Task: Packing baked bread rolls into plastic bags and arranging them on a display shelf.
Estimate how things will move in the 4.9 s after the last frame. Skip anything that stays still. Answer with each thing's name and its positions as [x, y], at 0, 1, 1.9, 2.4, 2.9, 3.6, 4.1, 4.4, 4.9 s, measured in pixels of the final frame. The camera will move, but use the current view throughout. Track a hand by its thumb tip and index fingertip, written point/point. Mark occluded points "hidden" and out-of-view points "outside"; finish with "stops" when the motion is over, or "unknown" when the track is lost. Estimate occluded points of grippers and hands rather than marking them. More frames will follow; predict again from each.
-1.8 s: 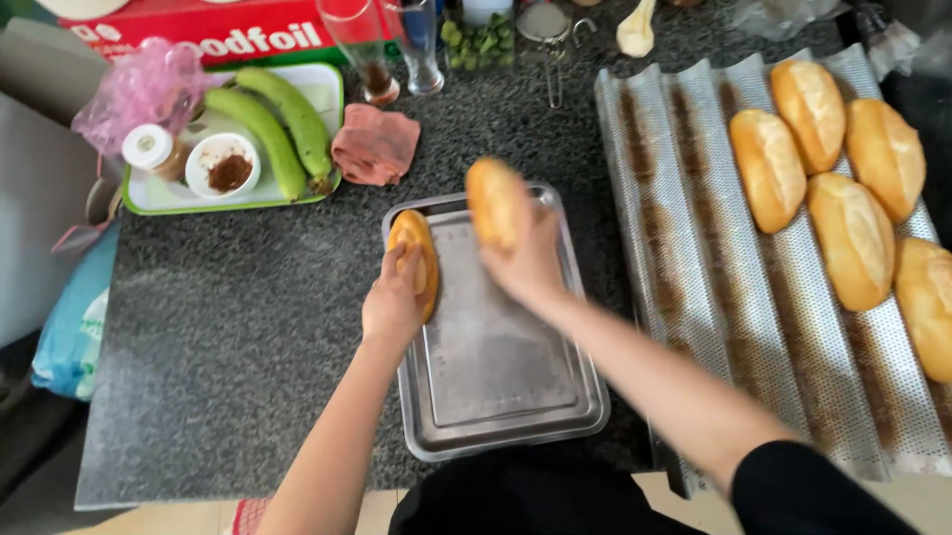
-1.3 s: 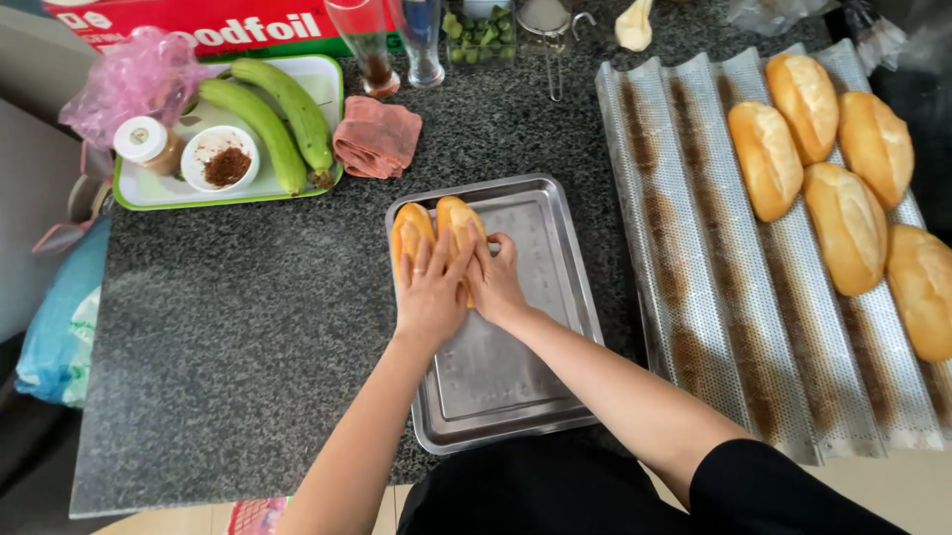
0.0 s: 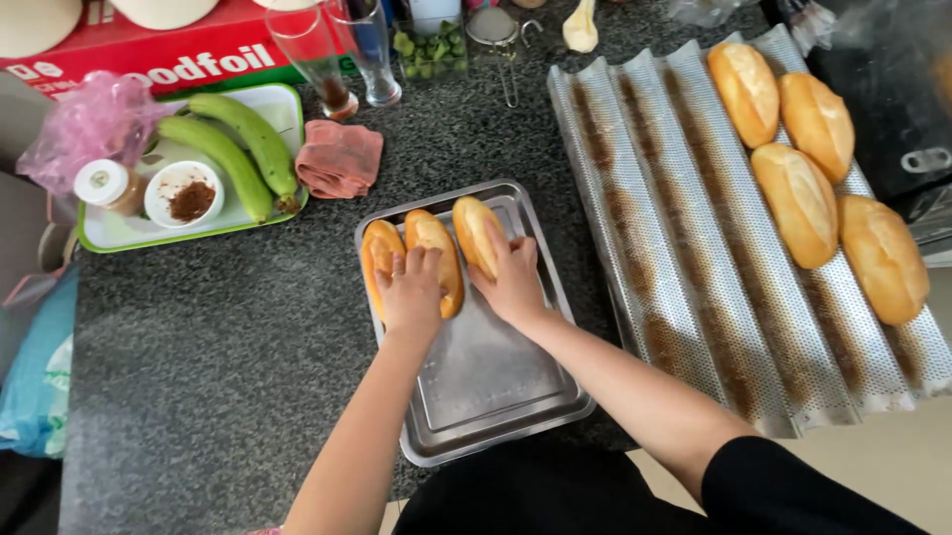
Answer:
golden bread roll: [482, 241] [508, 237] stops
golden bread roll: [794, 204] [776, 182] [538, 215] [524, 239] [575, 231] [575, 231] [575, 231] [561, 225] [546, 225]
golden bread roll: [884, 257] [884, 257] [884, 257] [884, 257] [884, 257] [816, 211] [603, 251] [641, 258] [625, 280]
left hand: [443, 291]/[432, 248] [485, 299]/[473, 246] [493, 297]/[485, 243] [490, 297]/[479, 246] [557, 311]/[552, 230] [540, 293]/[517, 230] [516, 333]/[504, 305] [582, 286]/[555, 229] [554, 302]/[526, 267]
right hand: [473, 272]/[489, 215] [747, 189]/[816, 153] [527, 246]/[545, 195] [511, 263]/[524, 223] [767, 223]/[781, 199] [776, 243]/[830, 223] [604, 257]/[600, 250] [645, 262]/[645, 250] [621, 295]/[644, 272]

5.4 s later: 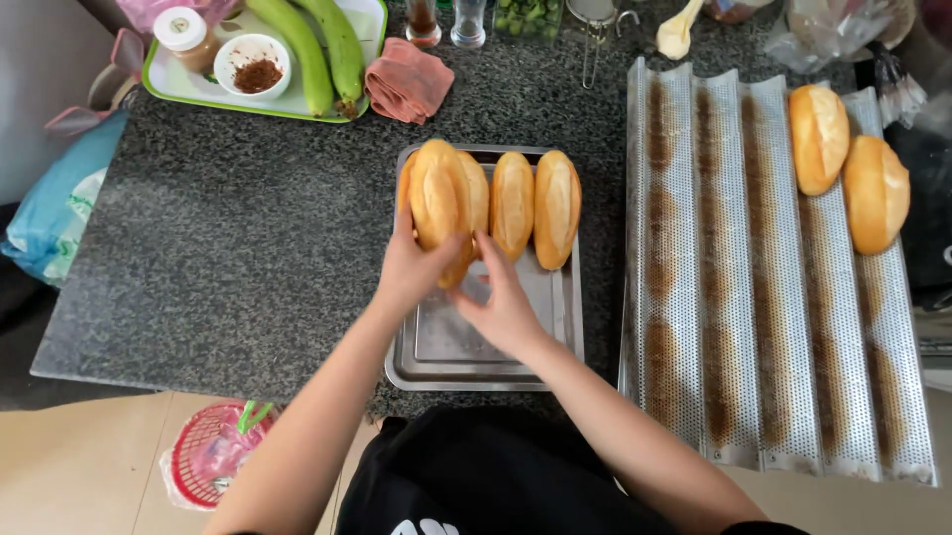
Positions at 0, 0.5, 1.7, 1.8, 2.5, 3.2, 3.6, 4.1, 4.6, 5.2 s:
golden bread roll: [440, 205] [435, 186] [455, 175] [455, 179] [440, 185] [463, 180] stops
golden bread roll: [818, 138] [818, 138] [735, 85] [656, 118] [501, 192] [523, 179] stops
golden bread roll: [876, 193] [876, 193] [876, 193] [876, 193] [876, 193] [847, 148] [721, 117] [577, 171] [567, 196] [567, 196]
left hand: [460, 235]/[423, 197] [446, 209]/[409, 196] [453, 225]/[447, 170] [453, 227]/[446, 172] [457, 235]/[434, 170] [502, 255]/[502, 197] [508, 252]/[509, 198] [495, 260]/[503, 200] [543, 331]/[523, 287] [661, 464]/[652, 412]
right hand: [450, 298]/[482, 230] [603, 273]/[611, 250] [689, 150]/[720, 142] [622, 177]/[657, 157] [474, 236]/[512, 179] [813, 180]/[857, 171] [669, 183]/[738, 154] [529, 215]/[558, 176] [600, 288]/[609, 262] [826, 496]/[837, 486]

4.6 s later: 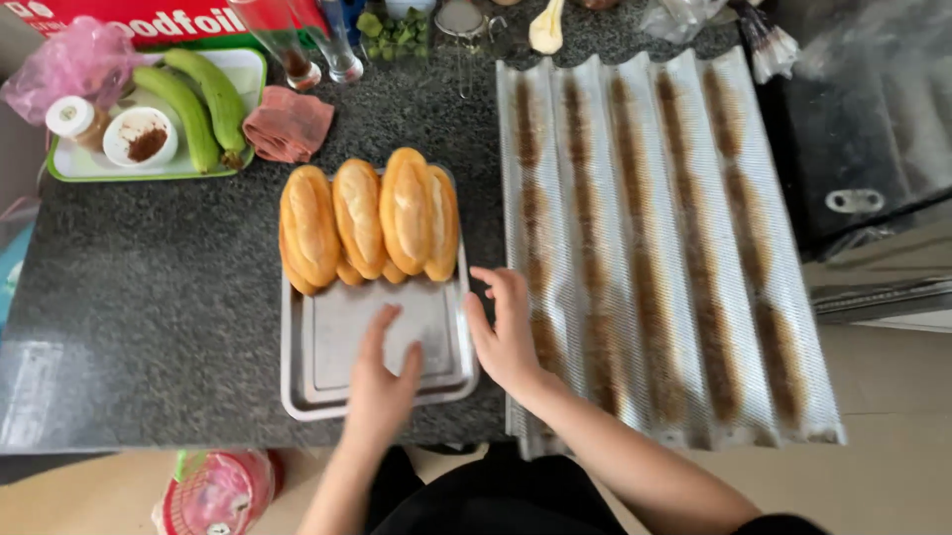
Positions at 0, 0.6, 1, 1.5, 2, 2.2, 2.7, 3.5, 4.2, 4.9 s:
left hand: [416, 347]/[393, 307] [550, 464]/[541, 413] [568, 443]/[572, 412] outside outside outside outside outside outside outside
right hand: [468, 298]/[475, 272] [707, 480]/[715, 469] outside outside outside outside outside outside outside outside

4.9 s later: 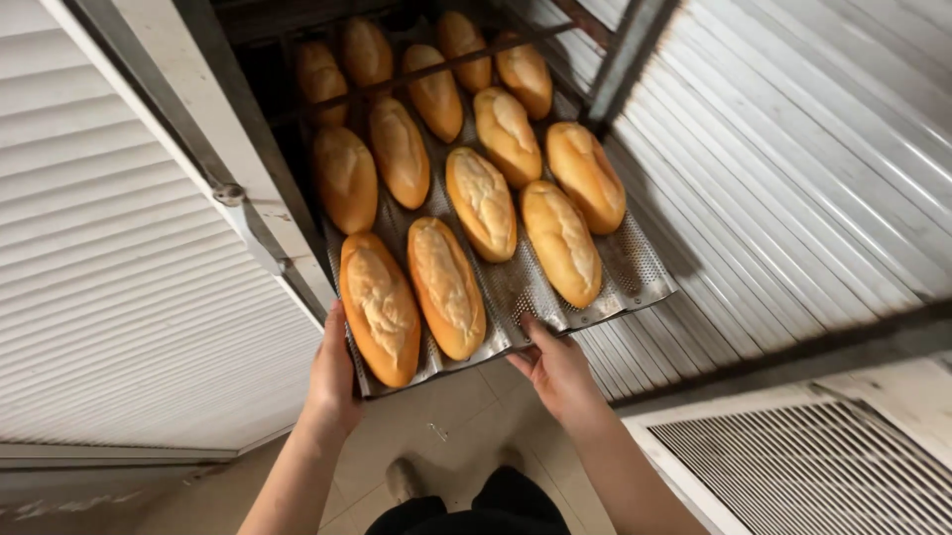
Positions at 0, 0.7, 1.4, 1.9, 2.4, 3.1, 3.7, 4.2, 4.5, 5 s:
perforated baguette baking tray: [469, 201] [447, 264] [431, 527] outside outside outside outside outside stops
long golden bread roll: [379, 308] [379, 308] [379, 308] [379, 308] [379, 308] [379, 308] [379, 308] outside outside outside
golden bread roll: [446, 287] [446, 287] [446, 287] [446, 287] [446, 287] [446, 287] [446, 287] [446, 287] outside outside
left hand: [336, 305]/[373, 302] [303, 450]/[339, 431] outside outside unknown
right hand: [533, 324]/[523, 318] [645, 296]/[630, 304] unknown

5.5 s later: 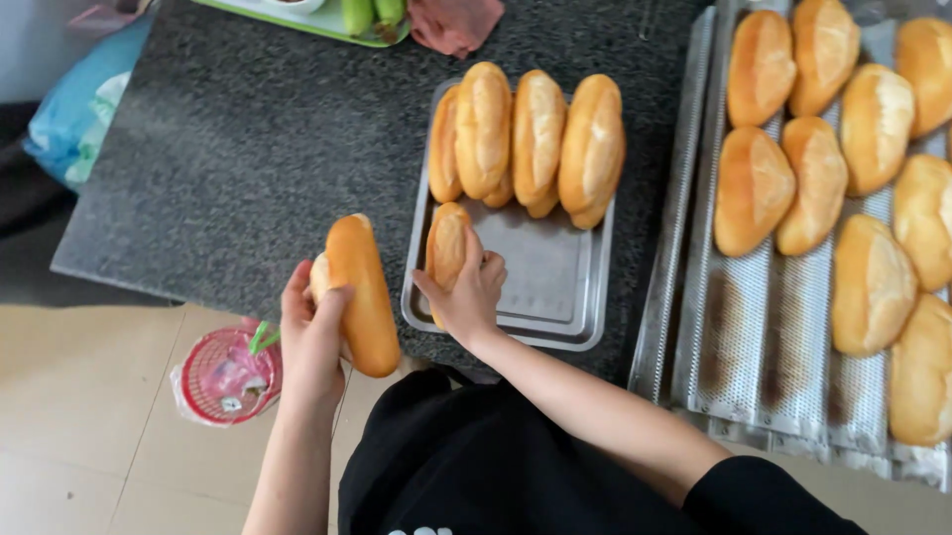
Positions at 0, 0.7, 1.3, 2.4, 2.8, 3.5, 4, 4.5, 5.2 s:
long golden bread roll: [359, 294] [451, 280] [479, 287] [771, 328] [789, 323] stops
golden bread roll: [449, 259] [425, 219] [431, 250] [426, 247] [425, 247] [424, 252] [406, 265] [419, 265] [419, 265]
golden bread roll: [751, 190] [751, 190] [751, 190] [751, 190] [734, 169] [484, 289] [463, 252] [484, 257] [484, 257]
golden bread roll: [811, 184] [811, 184] [811, 184] [811, 184] [811, 184] [811, 184] [811, 184] [768, 142] [528, 266]
left hand: [343, 289]/[307, 262] [454, 291]/[412, 244] [427, 271]/[412, 233] [436, 270]/[392, 219] [432, 266]/[390, 219] [438, 263]/[395, 217] [470, 269]/[468, 232] [470, 262]/[466, 226] [478, 263]/[476, 225]
right hand: [418, 278]/[470, 226] [470, 259]/[456, 248] [497, 268]/[475, 269] [807, 310]/[826, 287] [699, 188]/[758, 160] [461, 295]/[513, 255] [475, 263]/[480, 239] [735, 154]/[806, 124] [504, 275]/[554, 235]

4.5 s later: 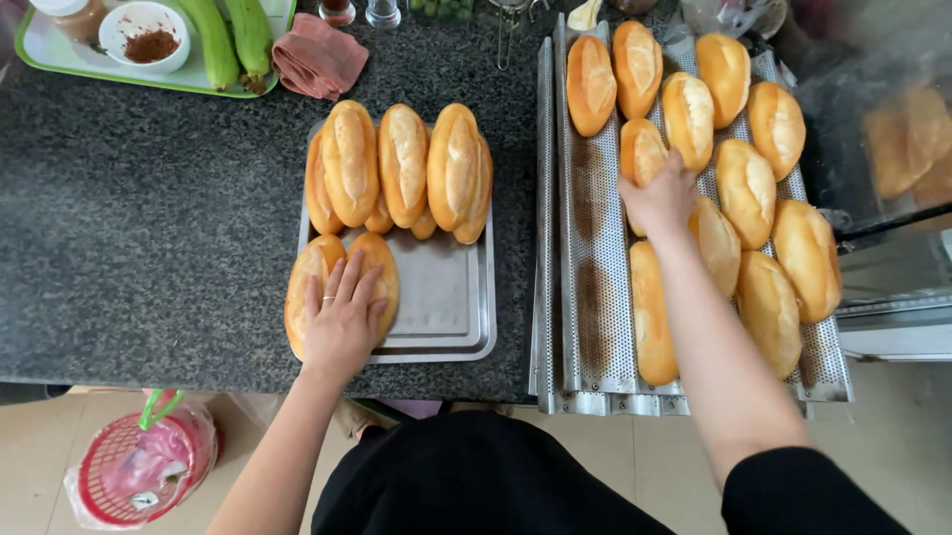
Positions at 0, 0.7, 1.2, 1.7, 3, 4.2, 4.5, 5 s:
long golden bread roll: [653, 312] [653, 312] [653, 312] [653, 312] [653, 312] [630, 313] [613, 307] [489, 302]
golden bread roll: [643, 166] [434, 300] [397, 304] [413, 291] [403, 318] stops
golden bread roll: [591, 85] [591, 85] [591, 85] [591, 85] [449, 296] [514, 329] stops
left hand: [383, 301]/[376, 266] [390, 302]/[384, 264] [397, 322]/[408, 282] [428, 330]/[408, 280] [412, 315]/[394, 289] [536, 331]/[536, 308] [592, 318]/[570, 289] [470, 285]/[465, 275]
right hand: [621, 179]/[674, 149] [419, 310]/[467, 267] [415, 305]/[437, 277] [532, 182]/[541, 164] [430, 338]/[478, 305] [601, 327]/[662, 291] [601, 328]/[633, 295] [652, 266]/[691, 243]

